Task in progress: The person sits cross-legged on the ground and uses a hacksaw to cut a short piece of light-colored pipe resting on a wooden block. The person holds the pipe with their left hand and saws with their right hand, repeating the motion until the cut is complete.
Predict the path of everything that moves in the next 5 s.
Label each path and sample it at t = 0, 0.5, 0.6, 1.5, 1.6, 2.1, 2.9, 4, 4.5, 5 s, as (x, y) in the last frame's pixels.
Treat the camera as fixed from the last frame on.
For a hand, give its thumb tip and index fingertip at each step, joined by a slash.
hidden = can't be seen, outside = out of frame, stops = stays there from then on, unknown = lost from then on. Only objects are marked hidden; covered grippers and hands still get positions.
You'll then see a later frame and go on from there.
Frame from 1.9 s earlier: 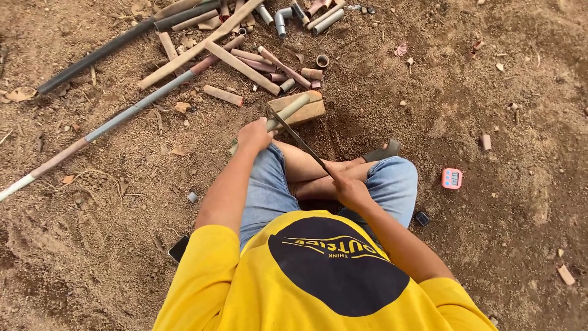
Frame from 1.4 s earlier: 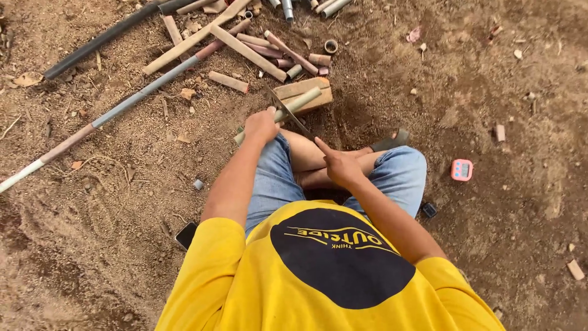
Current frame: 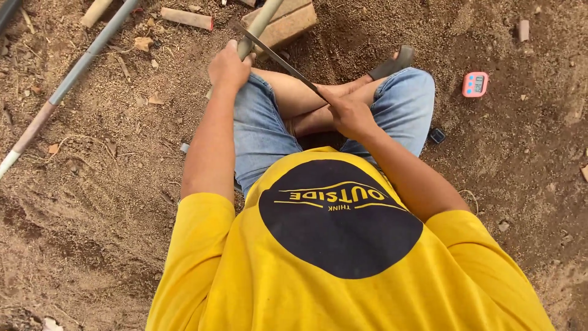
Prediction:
thin dark hacksaw blade with handle: (284, 63) (263, 54) (277, 64) (277, 69) (267, 61) (282, 73) (265, 59) (285, 73) (285, 72) (285, 67)
right hand: (332, 110)/(321, 88) (314, 102)/(301, 79) (327, 109)/(316, 88) (326, 112)/(312, 92) (312, 103)/(300, 81) (330, 115)/(318, 96) (311, 99)/(298, 78) (324, 107)/(314, 89) (327, 105)/(318, 89) (326, 94)/(325, 107)

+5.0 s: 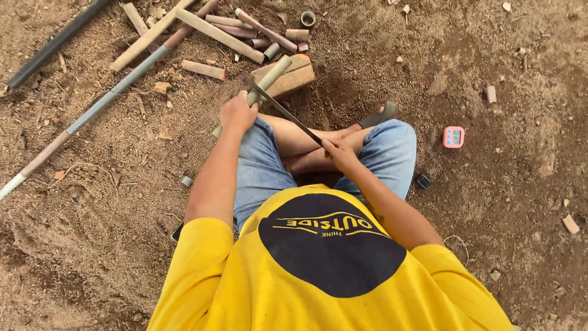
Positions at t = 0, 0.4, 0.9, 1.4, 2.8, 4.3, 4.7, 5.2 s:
right hand: (323, 138)/(322, 149) (310, 131)/(308, 131) (317, 138)/(315, 144) (328, 144)/(327, 151) (320, 134)/(319, 135) (311, 133)/(309, 135) (310, 129)/(309, 130) (325, 141)/(325, 148)

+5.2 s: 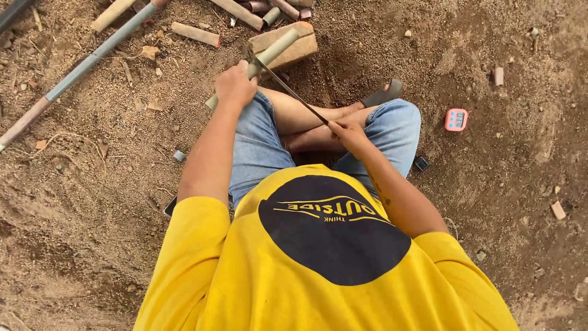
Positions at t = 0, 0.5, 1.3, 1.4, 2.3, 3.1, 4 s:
thin dark hacksaw blade with handle: (294, 94) (294, 94) (288, 92) (282, 85) (289, 92) (295, 96) (276, 80)
right hand: (329, 122)/(328, 130) (331, 125)/(330, 128) (323, 120)/(324, 120) (315, 112)/(314, 113) (325, 121)/(327, 121) (328, 126)/(330, 129) (308, 111)/(308, 116)

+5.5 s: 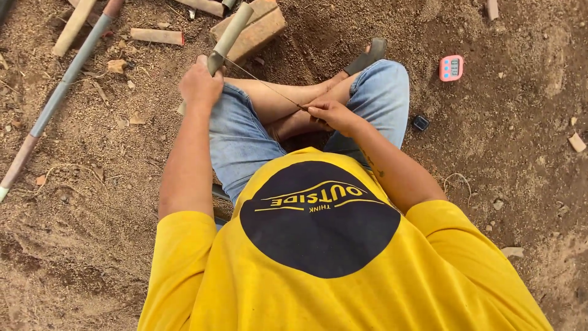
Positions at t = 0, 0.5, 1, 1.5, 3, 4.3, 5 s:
short pale gray-green pipe: (216, 59) (217, 63) (219, 61) (229, 66) (219, 66) (224, 68) (227, 72)
thin dark hacksaw blade with handle: (267, 86) (270, 84) (256, 73) (256, 74) (265, 86) stops
left hand: (221, 67)/(207, 70) (222, 73)/(212, 71) (223, 72)/(214, 69) (234, 76)/(221, 71) (226, 70)/(212, 74) (232, 74)/(220, 75) (235, 77)/(220, 79)
right hand: (310, 110)/(302, 110) (309, 107)/(310, 119) (295, 98)/(293, 100) (289, 97)/(290, 95) (307, 111)/(308, 119) stops

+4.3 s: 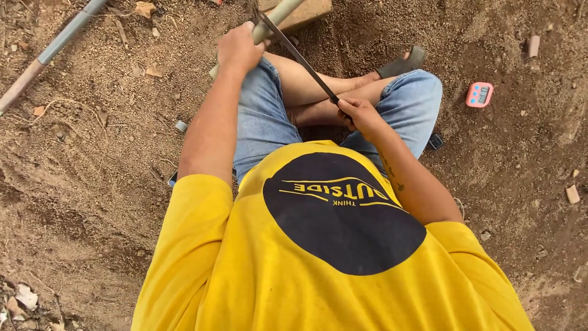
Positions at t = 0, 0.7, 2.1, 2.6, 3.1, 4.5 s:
short pale gray-green pipe: (260, 32) (261, 37) (260, 35) (262, 39) (265, 42) (276, 24)
thin dark hacksaw blade with handle: (301, 60) (303, 63) (302, 59) (297, 61) (294, 60) (289, 27)
left hand: (267, 41)/(254, 39) (268, 44)/(252, 43) (269, 43)/(253, 41) (269, 47)/(253, 46) (270, 52)/(256, 47) (274, 38)/(265, 32)
right hand: (341, 101)/(338, 111) (341, 99)/(339, 110) (338, 95)/(336, 103) (333, 95)/(328, 101) (332, 96)/(328, 106) (326, 72)/(319, 72)

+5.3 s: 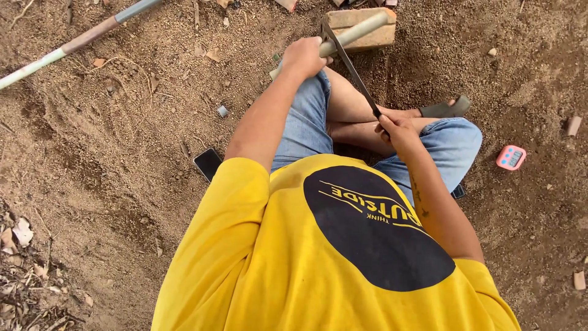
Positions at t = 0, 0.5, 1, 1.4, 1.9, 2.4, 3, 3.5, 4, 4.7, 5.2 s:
short pale gray-green pipe: (328, 47) (326, 50) (321, 57) (321, 65) (316, 54) (315, 52) (316, 53) (314, 51) (315, 53) (312, 53) (308, 58)
thin dark hacksaw blade with handle: (353, 73) (351, 76) (337, 66) (340, 77) (345, 80) (347, 82) (347, 83) (344, 79) (341, 75) (343, 81) (338, 81)
left hand: (329, 60)/(316, 55) (327, 64)/(314, 56) (320, 68)/(309, 62) (318, 76)/(310, 68) (320, 65)/(308, 61) (320, 64)/(307, 61) (319, 66)/(308, 62) (318, 64)/(304, 60) (316, 62)/(309, 61) (318, 64)/(305, 60) (314, 69)/(298, 64)
right hand: (383, 116)/(376, 120) (378, 119)/(370, 118) (363, 109)/(356, 111) (364, 117)/(361, 129) (373, 121)/(368, 129) (377, 122)/(372, 133) (375, 122)/(370, 132) (373, 119)/(368, 129) (369, 115)/(366, 128) (372, 121)/(368, 133) (364, 117)/(357, 124)

